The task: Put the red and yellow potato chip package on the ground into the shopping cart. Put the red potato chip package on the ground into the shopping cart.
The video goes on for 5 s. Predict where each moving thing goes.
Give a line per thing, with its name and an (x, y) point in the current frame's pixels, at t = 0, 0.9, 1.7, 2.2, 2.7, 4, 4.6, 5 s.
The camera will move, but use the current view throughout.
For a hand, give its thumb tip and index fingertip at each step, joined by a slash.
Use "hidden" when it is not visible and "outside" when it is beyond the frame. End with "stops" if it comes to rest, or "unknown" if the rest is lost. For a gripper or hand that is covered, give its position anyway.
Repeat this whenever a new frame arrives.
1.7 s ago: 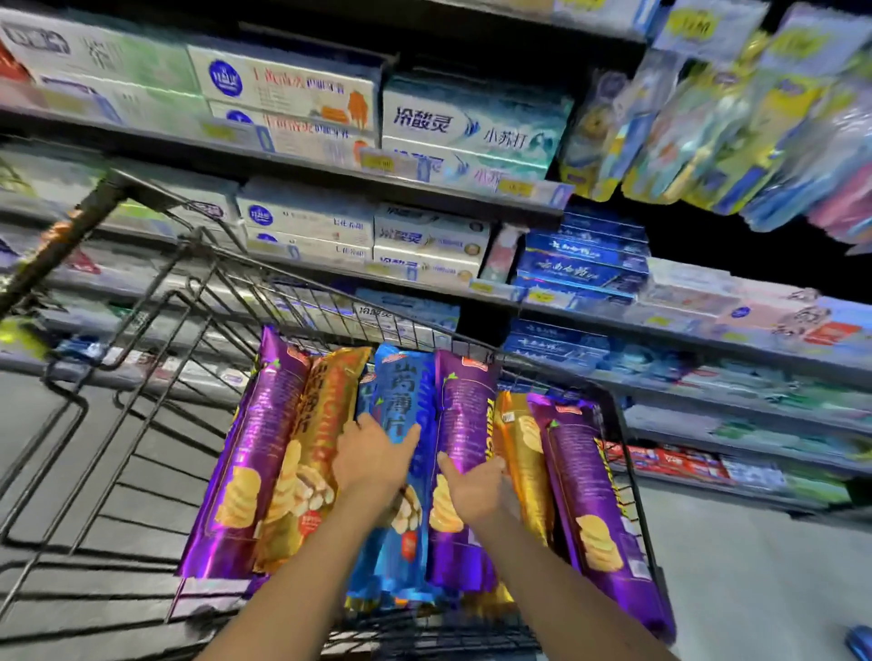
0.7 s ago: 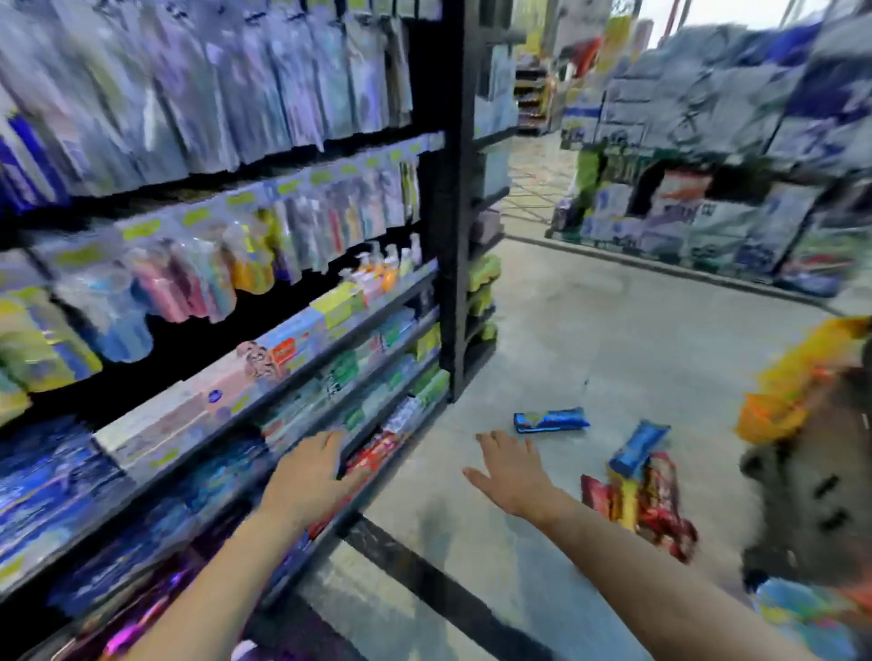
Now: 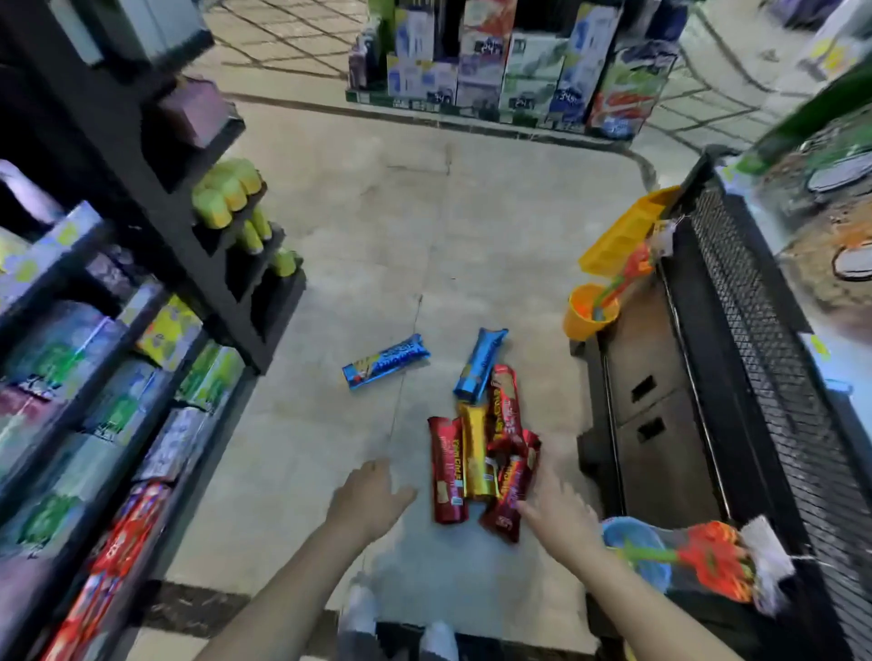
red potato chip package: (447, 469) (449, 472) (406, 393) (327, 383) outside hidden hidden hidden
yellow potato chip package: (477, 450) (475, 448) (451, 386) (416, 350) (31, 620) hidden hidden hidden
left hand: (414, 484)/(387, 458) (461, 465)/(432, 464) (417, 382)/(392, 386) (346, 353)/(305, 370) outside unknown
right hand: (516, 499)/(542, 462) (464, 458)/(494, 452) (442, 399)/(464, 388) (399, 371)/(437, 341) outside/(102, 541) unknown

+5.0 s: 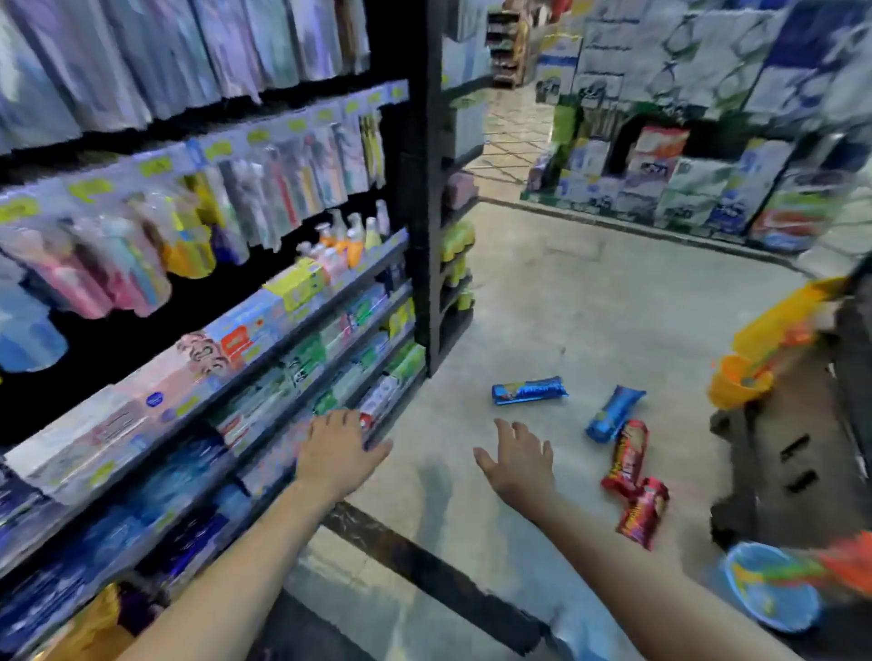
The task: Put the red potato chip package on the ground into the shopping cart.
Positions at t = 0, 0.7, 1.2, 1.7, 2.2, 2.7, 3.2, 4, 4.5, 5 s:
red potato chip package: (627, 457) (627, 457) (627, 457) (634, 454) (637, 455) (662, 340) (676, 274) (491, 339) outside hidden
red potato chip package: (643, 512) (643, 512) (643, 512) (643, 513) (659, 510) (725, 380) (772, 301) (574, 341) outside outside
left hand: (392, 437)/(358, 418) (659, 375)/(629, 361) (655, 428)/(636, 422) (645, 468)/(623, 458) (644, 461)/(625, 453) (670, 349)/(644, 342) (689, 277)/(651, 272) (509, 334)/(464, 347) outside outside
right hand: (477, 447)/(497, 422) (718, 429)/(741, 426) (677, 462)/(707, 471) (632, 503)/(669, 522) (650, 499)/(680, 510) (712, 374)/(738, 374) (747, 286)/(772, 284) (535, 331)/(545, 318) outside/(143, 597) outside

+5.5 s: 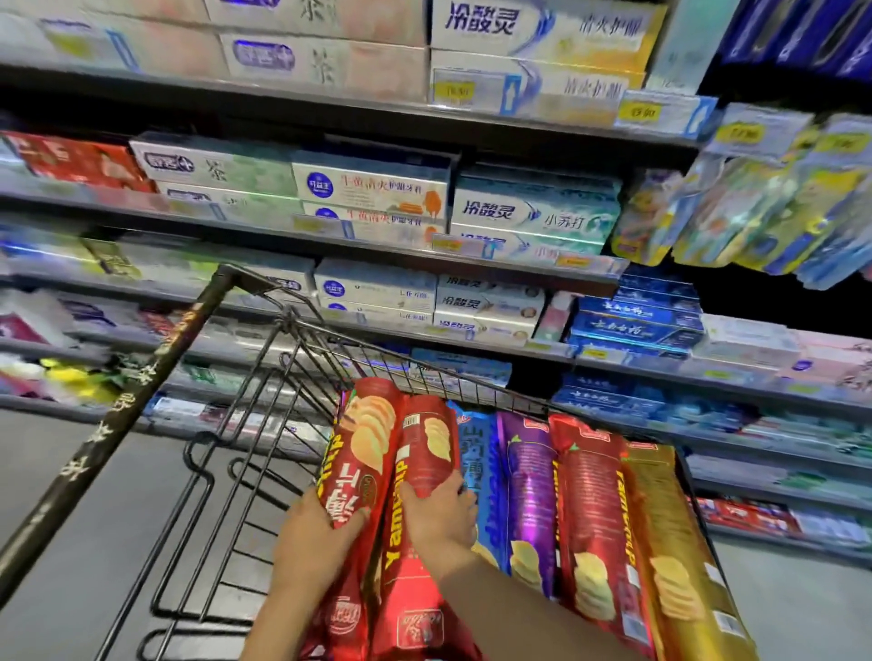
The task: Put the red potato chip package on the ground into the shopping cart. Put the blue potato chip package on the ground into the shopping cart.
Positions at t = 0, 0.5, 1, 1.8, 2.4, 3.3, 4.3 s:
red potato chip package: (350, 518) (360, 501) stops
red potato chip package: (422, 532) (416, 492) stops
left hand: (369, 514)/(335, 501) (559, 426)/(516, 372) outside outside outside outside outside
right hand: (406, 479)/(460, 472) (622, 446)/(643, 418) outside outside outside outside outside

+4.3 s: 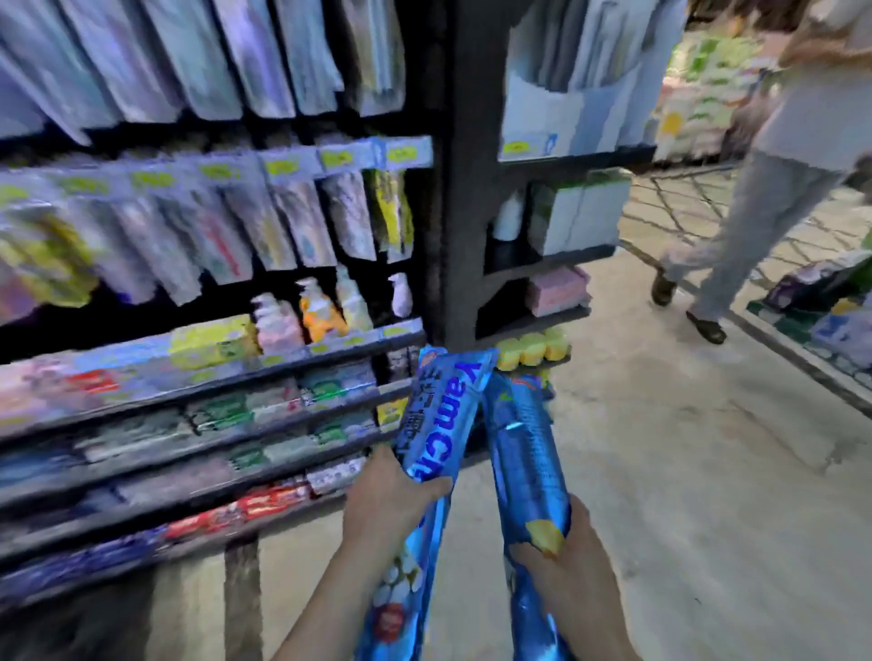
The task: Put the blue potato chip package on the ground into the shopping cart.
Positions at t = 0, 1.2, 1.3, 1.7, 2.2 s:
blue potato chip package: (422, 491) hidden hidden outside outside
blue potato chip package: (531, 504) hidden outside outside outside

